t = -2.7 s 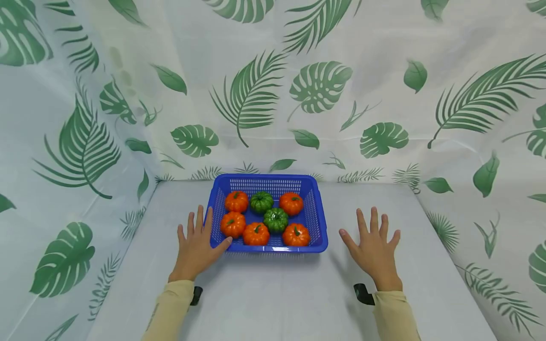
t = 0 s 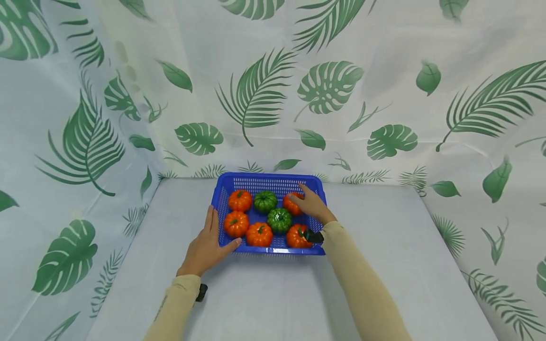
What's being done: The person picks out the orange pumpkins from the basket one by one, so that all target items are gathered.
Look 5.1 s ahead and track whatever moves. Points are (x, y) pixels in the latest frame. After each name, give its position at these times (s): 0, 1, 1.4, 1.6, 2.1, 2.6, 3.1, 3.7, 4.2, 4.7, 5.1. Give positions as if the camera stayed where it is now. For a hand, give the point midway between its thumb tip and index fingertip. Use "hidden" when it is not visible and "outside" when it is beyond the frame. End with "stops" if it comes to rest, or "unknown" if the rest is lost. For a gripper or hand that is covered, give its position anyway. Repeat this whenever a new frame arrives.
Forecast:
orange pumpkin: (293, 204) (292, 202) (292, 201) (292, 201) (293, 197) (296, 191) (307, 187) (330, 189) (358, 194) (349, 205) (345, 210)
right hand: (303, 189) (301, 198) (300, 198) (301, 198) (302, 192) (303, 187) (315, 183) (340, 184) (368, 189) (359, 201) (355, 206)

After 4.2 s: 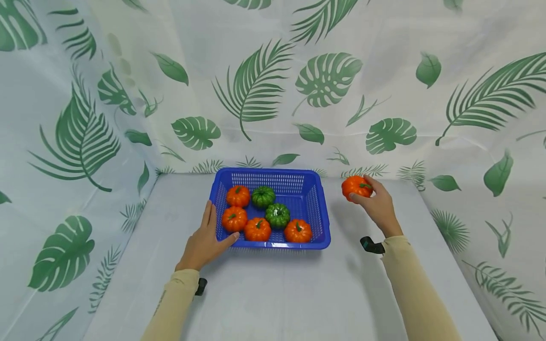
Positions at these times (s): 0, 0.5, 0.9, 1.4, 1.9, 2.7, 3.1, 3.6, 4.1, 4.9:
orange pumpkin: (357, 189) (348, 200) (344, 205) (341, 209) stops
right hand: (366, 184) (358, 196) (353, 201) (351, 205) (353, 204) (358, 200) (336, 203) (312, 215) (304, 226) (301, 239)

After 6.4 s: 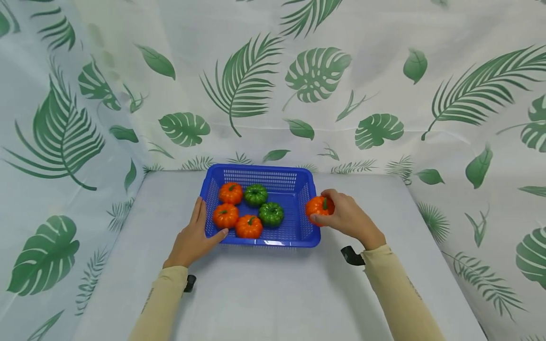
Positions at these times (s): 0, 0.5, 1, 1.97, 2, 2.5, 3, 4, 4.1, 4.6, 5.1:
orange pumpkin: (319, 210) (340, 212) (339, 220) (335, 226) stops
right hand: (325, 207) (347, 208) (346, 215) (343, 221) (343, 221) (354, 213) (359, 201) (295, 194) (288, 196) (263, 203) (253, 215)

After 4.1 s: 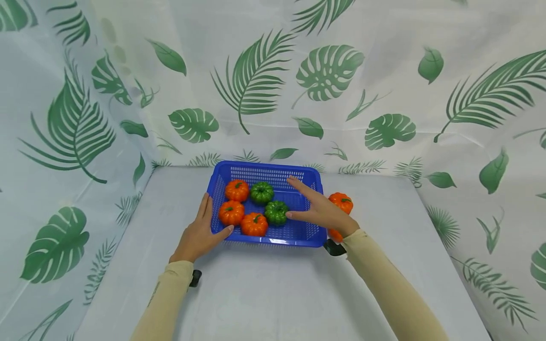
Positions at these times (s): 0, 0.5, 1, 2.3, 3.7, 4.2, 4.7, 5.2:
orange pumpkin: (254, 224) (254, 224) (254, 224) (252, 224) (254, 212) (267, 206) (279, 201) (295, 199)
right hand: (295, 195) (270, 202) (260, 213) (260, 224) (260, 210) (273, 204) (286, 200) (304, 197)

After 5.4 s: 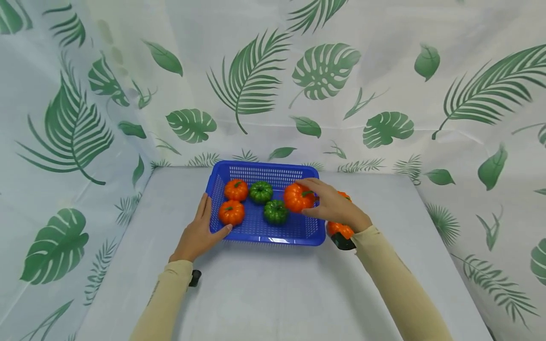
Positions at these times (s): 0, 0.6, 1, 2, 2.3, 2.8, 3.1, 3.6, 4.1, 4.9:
orange pumpkin: (299, 198) (316, 198) (328, 193) (365, 187) (370, 188) (369, 193) (368, 199) (365, 203) stops
right hand: (306, 196) (325, 197) (337, 192) (375, 184) (381, 186) (381, 191) (379, 198) (375, 200) (376, 202) (385, 185)

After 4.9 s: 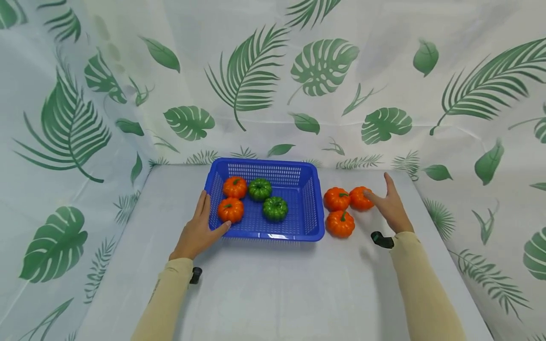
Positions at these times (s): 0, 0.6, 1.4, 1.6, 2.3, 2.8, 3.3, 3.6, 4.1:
right hand: (384, 181) (371, 172) (346, 164) (336, 163) (296, 168) (271, 177) (258, 184) (247, 189) (241, 200)

